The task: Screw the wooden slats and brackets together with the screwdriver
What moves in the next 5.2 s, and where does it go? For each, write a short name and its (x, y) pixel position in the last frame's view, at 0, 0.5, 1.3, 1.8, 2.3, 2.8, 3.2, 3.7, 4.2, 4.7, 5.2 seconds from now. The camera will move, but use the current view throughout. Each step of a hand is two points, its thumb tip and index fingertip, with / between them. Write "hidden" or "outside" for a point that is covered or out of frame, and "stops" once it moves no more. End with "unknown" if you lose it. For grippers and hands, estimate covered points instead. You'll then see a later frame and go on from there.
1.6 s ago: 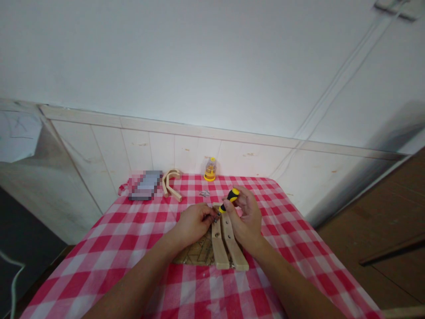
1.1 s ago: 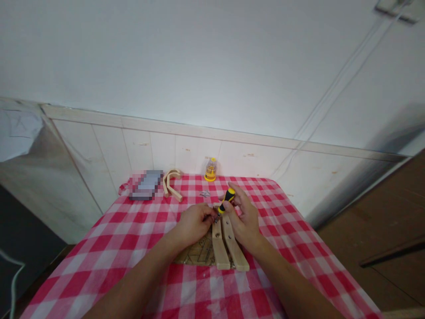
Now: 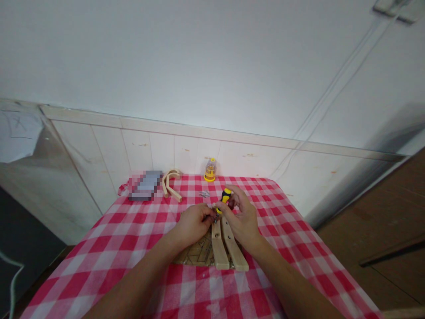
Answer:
yellow and black screwdriver: (223, 202) (227, 204) (225, 214) (224, 211) (228, 203) (226, 202) (224, 201) (224, 201) (224, 201) (227, 210) (224, 213)
right hand: (220, 201)/(224, 187) (224, 202)/(228, 187) (222, 212)/(221, 195) (220, 209)/(222, 194) (226, 200)/(229, 185) (225, 201)/(225, 184) (222, 201)/(223, 185) (219, 201)/(222, 187) (219, 201)/(223, 187) (223, 207)/(228, 193) (222, 212)/(220, 194)

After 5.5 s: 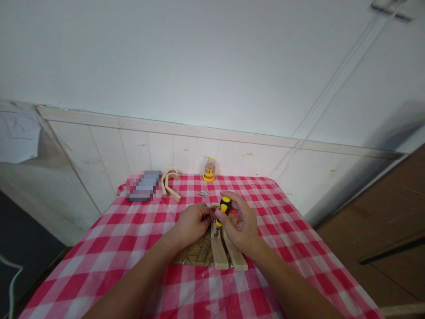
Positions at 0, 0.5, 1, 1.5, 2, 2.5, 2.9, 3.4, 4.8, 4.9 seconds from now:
yellow and black screwdriver: (222, 211) (223, 210) (226, 201) (224, 201) (223, 201) (223, 201) (224, 202) (226, 209) (228, 204) (230, 199)
right hand: (219, 210)/(220, 194) (218, 209)/(222, 195) (224, 199)/(229, 182) (223, 200)/(223, 180) (222, 200)/(220, 184) (220, 202)/(220, 186) (222, 202)/(223, 187) (223, 206)/(225, 191) (226, 201)/(229, 186) (229, 197)/(233, 182)

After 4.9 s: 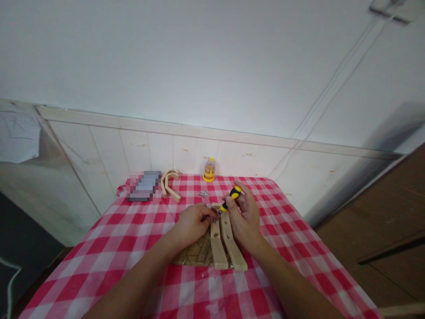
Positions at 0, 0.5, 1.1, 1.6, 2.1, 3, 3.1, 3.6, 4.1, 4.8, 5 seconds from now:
yellow and black screwdriver: (230, 199) (224, 201) (223, 199) (223, 200) (222, 200) (224, 212) (223, 212) (223, 211) (228, 202) (222, 201) (223, 200)
right hand: (228, 197)/(233, 182) (223, 200)/(225, 184) (223, 200)/(222, 184) (220, 200)/(222, 186) (221, 201)/(222, 186) (223, 212)/(221, 195) (222, 211)/(222, 194) (218, 209)/(223, 197) (226, 200)/(232, 187) (221, 201)/(222, 184) (221, 200)/(223, 185)

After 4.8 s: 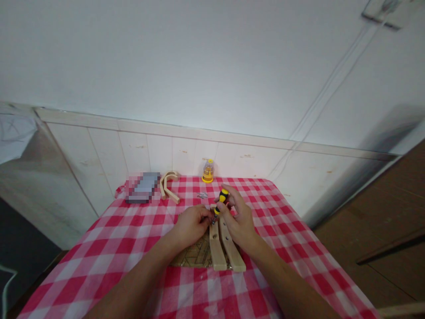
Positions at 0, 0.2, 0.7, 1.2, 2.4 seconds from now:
yellow and black screwdriver: (221, 202) (221, 201) (221, 202) (224, 204) (222, 213)
right hand: (220, 203)/(221, 185) (220, 201)/(222, 186) (217, 201)/(221, 187) (222, 203)/(225, 189) (218, 211)/(218, 196)

